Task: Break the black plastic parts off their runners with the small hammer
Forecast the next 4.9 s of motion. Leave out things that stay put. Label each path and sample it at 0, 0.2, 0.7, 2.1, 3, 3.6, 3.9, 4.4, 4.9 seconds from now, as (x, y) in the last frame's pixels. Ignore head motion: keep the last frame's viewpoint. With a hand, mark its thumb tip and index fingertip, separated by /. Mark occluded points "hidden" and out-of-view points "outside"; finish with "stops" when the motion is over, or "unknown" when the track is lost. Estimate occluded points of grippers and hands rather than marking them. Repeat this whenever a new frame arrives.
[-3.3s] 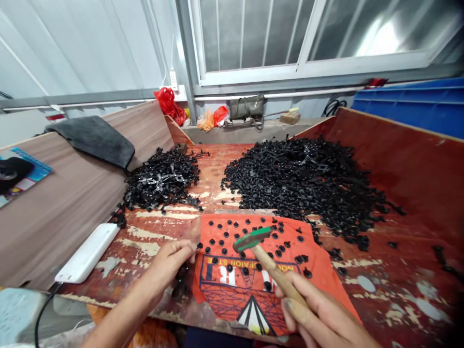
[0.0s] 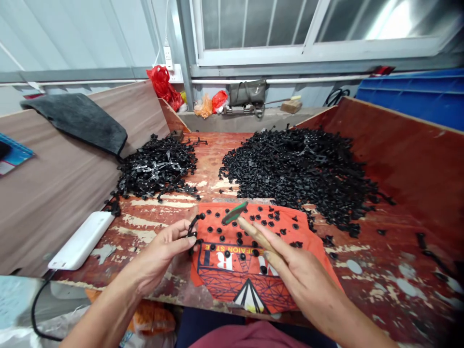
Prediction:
small green-headed hammer with wooden handle: (264, 244) (269, 253) (267, 256) (263, 218) (266, 235) (235, 218) (233, 219) (237, 196) (210, 221)
black plastic runner with parts: (192, 231) (193, 221) (200, 223) (192, 209) (197, 205) (195, 202) (195, 204) (199, 204) (191, 234)
left hand: (198, 240)/(199, 237) (204, 229)/(196, 227) (210, 224)/(200, 226) (204, 212)/(196, 210) (205, 203)/(199, 201) (208, 202)/(198, 201) (208, 201)/(198, 201) (207, 202)/(199, 201) (194, 229)/(192, 229)
right hand: (271, 247)/(254, 221) (276, 260)/(256, 234) (277, 262)/(259, 238) (268, 228)/(254, 199) (275, 240)/(258, 217) (241, 222)/(226, 199) (240, 225)/(224, 203) (234, 209)/(230, 204) (210, 225)/(210, 228)

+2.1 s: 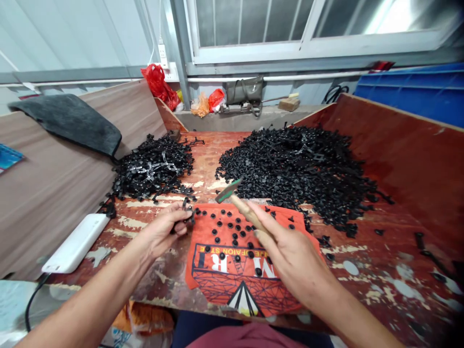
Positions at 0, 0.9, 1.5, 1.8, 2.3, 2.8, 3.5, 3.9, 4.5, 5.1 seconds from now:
small green-headed hammer with wooden handle: (255, 221) (259, 238) (229, 220) (227, 221) (231, 199) (204, 224) (227, 217) (248, 231) (253, 235) (245, 250)
black plastic runner with parts: (185, 213) (192, 208) (190, 205) (189, 207) (193, 207) (184, 238) (189, 242) (195, 245) (200, 245) (199, 250)
left hand: (197, 215)/(189, 213) (200, 205)/(193, 204) (202, 204)/(192, 203) (203, 204)/(192, 203) (200, 204)/(193, 203) (186, 233)/(185, 233) (199, 229)/(187, 241) (204, 231)/(191, 244) (210, 232)/(195, 246) (213, 235)/(199, 246)
right hand: (260, 232)/(246, 202) (268, 242)/(252, 219) (235, 225)/(220, 202) (234, 228)/(218, 206) (227, 212)/(223, 207) (203, 228)/(202, 231) (227, 226)/(215, 212) (252, 242)/(238, 228) (258, 247)/(242, 232) (250, 259)/(234, 234)

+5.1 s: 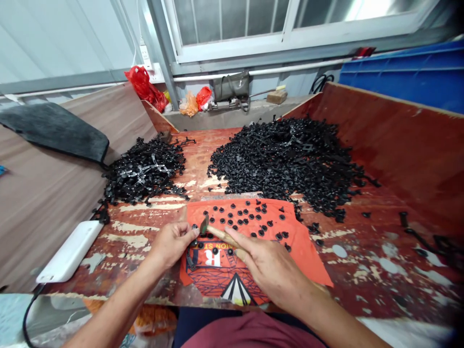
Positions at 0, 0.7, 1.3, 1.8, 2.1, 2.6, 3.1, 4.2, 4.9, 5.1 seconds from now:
small green-headed hammer with wooden handle: (236, 243) (238, 239) (237, 240) (232, 241) (241, 229) (246, 237) (235, 246) (235, 251) (227, 246) (228, 253)
black plastic runner with parts: (191, 246) (190, 246) (189, 247) (190, 245) (189, 246) (180, 243) (182, 251) (183, 254) (182, 256) (182, 258)
left hand: (204, 230)/(192, 243) (203, 233)/(192, 244) (202, 234)/(196, 244) (201, 234)/(198, 243) (201, 234)/(198, 243) (189, 230)/(188, 239) (190, 237)/(186, 248) (193, 238)/(186, 252) (188, 240)/(190, 251) (187, 239)/(188, 250)
right hand: (241, 250)/(224, 228) (245, 247)/(224, 223) (244, 245)/(225, 222) (240, 248)/(222, 224) (247, 236)/(232, 209) (254, 242)/(236, 217) (241, 251)/(221, 227) (240, 255)/(219, 233) (233, 253)/(216, 226) (235, 259)/(217, 236)

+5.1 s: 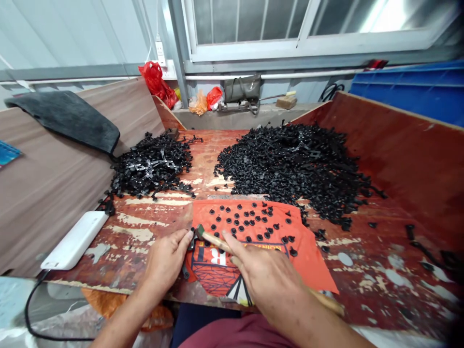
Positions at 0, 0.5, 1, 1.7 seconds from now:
small green-headed hammer with wooden handle: (236, 251) (237, 239) (254, 231) (271, 265)
black plastic runner with parts: (188, 252) (190, 252) (182, 235) (192, 222)
left hand: (195, 234)/(195, 245) (191, 232)/(193, 245) (185, 227)/(190, 232) (210, 231)/(195, 220)
right hand: (243, 258)/(226, 234) (243, 248)/(228, 220) (262, 241)/(246, 210) (286, 274)/(264, 248)

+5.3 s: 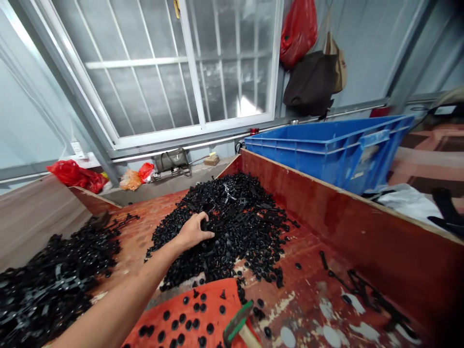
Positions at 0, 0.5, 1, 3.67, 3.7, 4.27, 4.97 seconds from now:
black plastic runner with parts: (205, 224) (188, 220) outside outside outside outside outside
left hand: (212, 234)/(208, 223) (196, 223)/(196, 213) outside/(157, 313) outside outside outside outside

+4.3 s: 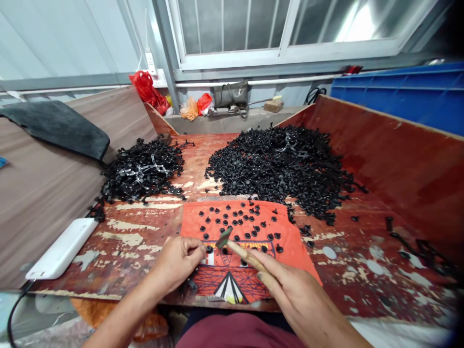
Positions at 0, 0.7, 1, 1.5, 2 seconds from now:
small green-headed hammer with wooden handle: (252, 262) (243, 259) (243, 258) (266, 262) (263, 267)
black plastic runner with parts: (196, 266) (196, 268) (196, 261) (185, 226) (191, 223)
left hand: (200, 252)/(192, 262) (204, 247)/(194, 263) (203, 242)/(198, 258) (196, 225)/(192, 226) (202, 221)/(194, 225)
right hand: (263, 269)/(243, 247) (254, 265)/(234, 241) (252, 264)/(234, 236) (274, 268)/(256, 244) (277, 273)/(253, 252)

